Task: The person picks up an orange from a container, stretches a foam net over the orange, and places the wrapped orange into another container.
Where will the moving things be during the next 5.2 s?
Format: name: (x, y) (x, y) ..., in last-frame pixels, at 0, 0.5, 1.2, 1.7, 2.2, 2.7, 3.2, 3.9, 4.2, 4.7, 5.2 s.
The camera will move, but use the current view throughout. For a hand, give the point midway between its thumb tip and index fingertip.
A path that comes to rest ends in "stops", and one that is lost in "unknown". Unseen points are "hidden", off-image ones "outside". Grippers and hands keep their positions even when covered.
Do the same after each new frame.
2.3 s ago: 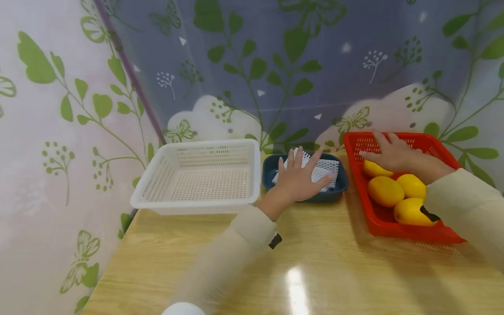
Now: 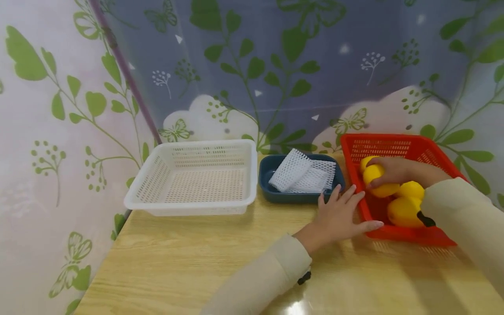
orange: (381, 180) (383, 174) (338, 185) (305, 203) (301, 206) (295, 206) (298, 216) (294, 216) (293, 225) (294, 234) (294, 235)
left hand: (367, 204) (360, 199) (312, 172) (293, 192) (292, 197) (291, 205) (294, 218) (289, 208) (289, 216) (290, 227) (291, 226)
right hand: (361, 177) (365, 171) (328, 184) (300, 204) (294, 208) (306, 189) (295, 202) (292, 211) (291, 219) (290, 229) (291, 229)

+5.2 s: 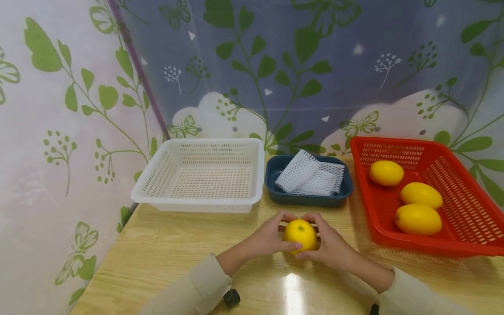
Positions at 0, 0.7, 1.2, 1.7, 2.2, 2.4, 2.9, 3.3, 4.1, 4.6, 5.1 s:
white foam net: (297, 171) (297, 171) (297, 171) (296, 171) (294, 173) (293, 174) (294, 173) (298, 164) (291, 182) (294, 192) (298, 194)
left hand: (297, 228) (301, 228) (303, 232) (301, 234) (301, 234) (301, 234) (300, 229) (291, 207) (297, 173) (291, 186) (278, 185)
right hand: (296, 231) (311, 183) (307, 153) (301, 150) (297, 158) (298, 162) (300, 161) (307, 148) (311, 168) (305, 183) (308, 190)

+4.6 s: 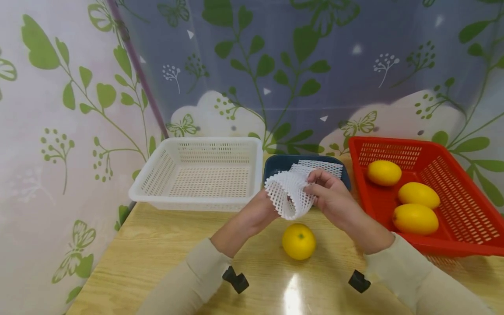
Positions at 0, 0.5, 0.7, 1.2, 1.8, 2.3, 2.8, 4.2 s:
orange: (299, 242) (299, 242) (299, 242) (299, 242) (299, 242) (299, 242) (298, 241) (296, 211)
white foam net: (291, 192) (296, 193) (296, 193) (297, 211) (298, 232) (301, 237) (299, 238) (298, 201)
left hand: (289, 185) (276, 184) (276, 184) (282, 205) (282, 224) (282, 230) (280, 228) (284, 196)
right hand: (303, 182) (306, 189) (308, 192) (309, 206) (310, 223) (310, 232) (308, 232) (304, 193)

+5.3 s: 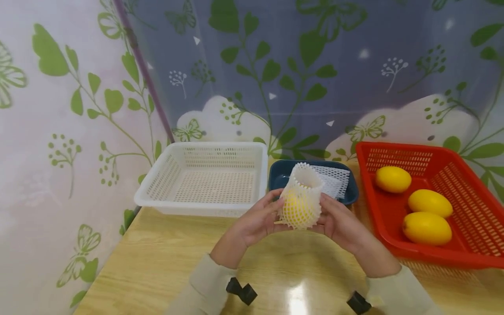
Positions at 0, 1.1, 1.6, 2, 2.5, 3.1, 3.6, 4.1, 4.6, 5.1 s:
white foam net: (301, 199) (305, 202) (302, 203) (297, 206) (300, 209) (302, 209) (300, 209) (303, 208) stops

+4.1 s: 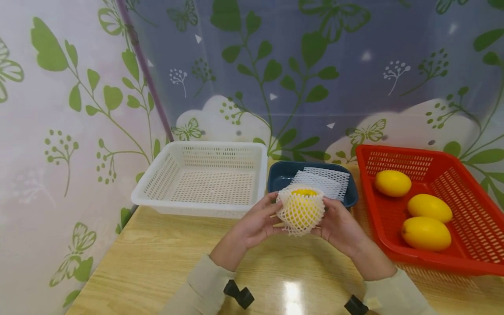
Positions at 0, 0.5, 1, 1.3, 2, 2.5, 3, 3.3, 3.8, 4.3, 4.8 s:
orange: (302, 209) (304, 209) (301, 210) (299, 210) (294, 208) (296, 211) (298, 211) (299, 213) (301, 224) (302, 221) (304, 221)
white foam net: (302, 210) (304, 211) (303, 212) (301, 212) (294, 208) (296, 210) (298, 210) (299, 211) (301, 221) stops
left hand: (283, 196) (283, 190) (294, 201) (294, 202) (288, 198) (289, 198) (287, 200) (288, 202) (290, 208) (291, 206) (289, 213)
right hand: (312, 194) (313, 193) (311, 198) (310, 199) (311, 191) (305, 197) (306, 198) (305, 201) (305, 213) (304, 208) (306, 204)

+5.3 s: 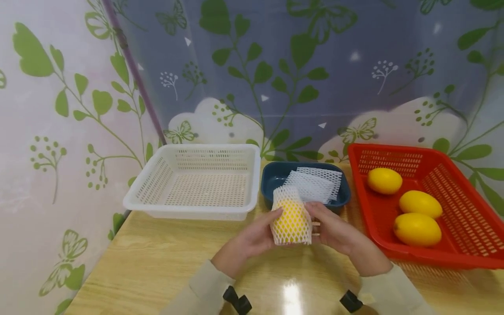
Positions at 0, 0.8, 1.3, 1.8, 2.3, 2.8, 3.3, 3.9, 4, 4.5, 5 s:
orange: (291, 220) (227, 183) (187, 176) (171, 181) (172, 185) (171, 191) (177, 196) stops
white foam net: (291, 216) (227, 178) (188, 172) (173, 176) (175, 180) (175, 186) (179, 192) stops
left hand: (286, 206) (228, 171) (193, 164) (179, 173) (180, 180) (181, 187) (184, 171) (254, 154) (270, 159) (340, 191) (369, 212)
right hand: (300, 201) (262, 181) (240, 182) (244, 190) unknown

